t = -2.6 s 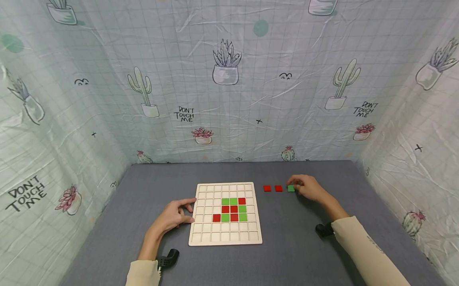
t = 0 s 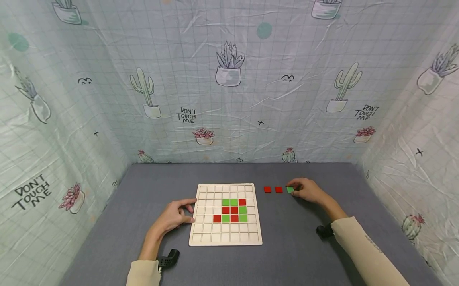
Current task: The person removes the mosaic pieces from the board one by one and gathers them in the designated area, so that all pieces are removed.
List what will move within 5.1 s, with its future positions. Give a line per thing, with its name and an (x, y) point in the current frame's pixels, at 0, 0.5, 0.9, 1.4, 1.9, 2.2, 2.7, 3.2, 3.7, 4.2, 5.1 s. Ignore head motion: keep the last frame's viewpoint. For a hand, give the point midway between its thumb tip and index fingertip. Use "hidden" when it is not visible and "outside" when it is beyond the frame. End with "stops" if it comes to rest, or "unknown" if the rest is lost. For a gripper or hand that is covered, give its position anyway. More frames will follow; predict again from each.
right hand: (288, 191) (288, 191) (288, 191) (286, 189) (273, 188) (260, 189) (240, 195) (225, 202) (217, 210) (213, 216) (213, 219)

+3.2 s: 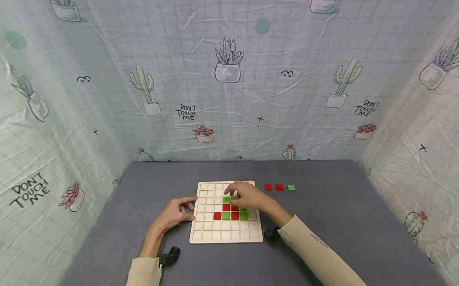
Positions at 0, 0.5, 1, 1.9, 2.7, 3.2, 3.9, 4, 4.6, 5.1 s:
red square mosaic tile: (217, 216) (217, 216) (217, 216) (217, 216) (217, 216) (217, 215) (219, 214) (220, 212) (244, 201) (268, 194)
right hand: (225, 200) (217, 208) (213, 214) (213, 217) (214, 218) (216, 215) (216, 212) (218, 210) (241, 198) (265, 191)

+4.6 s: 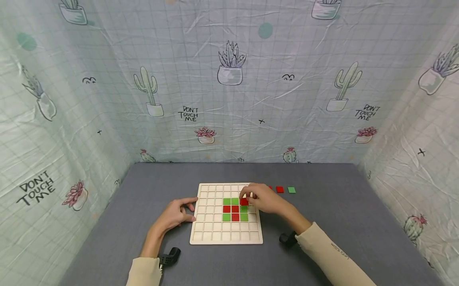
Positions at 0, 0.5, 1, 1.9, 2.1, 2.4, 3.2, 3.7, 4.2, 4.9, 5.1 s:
red square mosaic tile: (245, 202) (268, 195) (285, 190) (305, 189) stops
right hand: (242, 199) (266, 193) (284, 188) (303, 186) (303, 186) (302, 187) stops

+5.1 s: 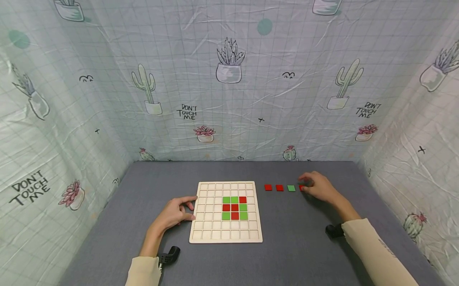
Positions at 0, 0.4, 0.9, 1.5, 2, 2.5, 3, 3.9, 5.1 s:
right hand: (299, 185) (287, 185) (266, 188) (244, 191) (233, 193) (226, 197) (225, 199) stops

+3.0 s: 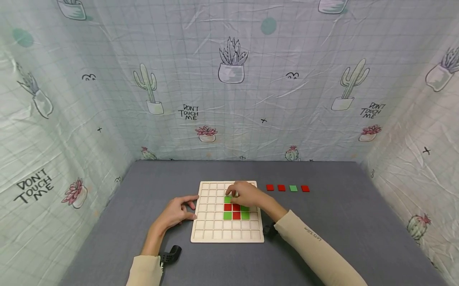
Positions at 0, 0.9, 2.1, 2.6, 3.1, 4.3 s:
light green square mosaic tile: (228, 199) (228, 200) (228, 200) (228, 200) (228, 200) (241, 196)
right hand: (226, 200) (225, 201) (225, 200) (225, 200) (225, 199) (237, 194)

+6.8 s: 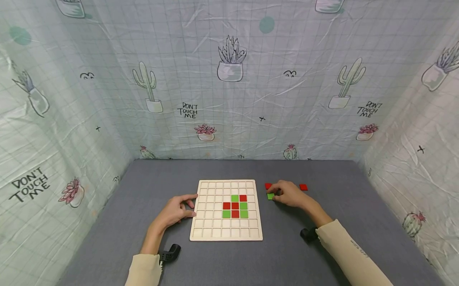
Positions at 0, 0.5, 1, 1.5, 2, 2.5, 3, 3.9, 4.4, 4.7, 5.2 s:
red square mosaic tile: (227, 206) (227, 206) (227, 206) (227, 206) (227, 206) (227, 206) (227, 206) (226, 205) (233, 203) (251, 199) (277, 195)
right hand: (269, 197) (269, 197) (270, 197) (265, 194) (246, 195) (230, 198) (224, 205) (224, 207) (230, 200) (248, 196) (275, 192)

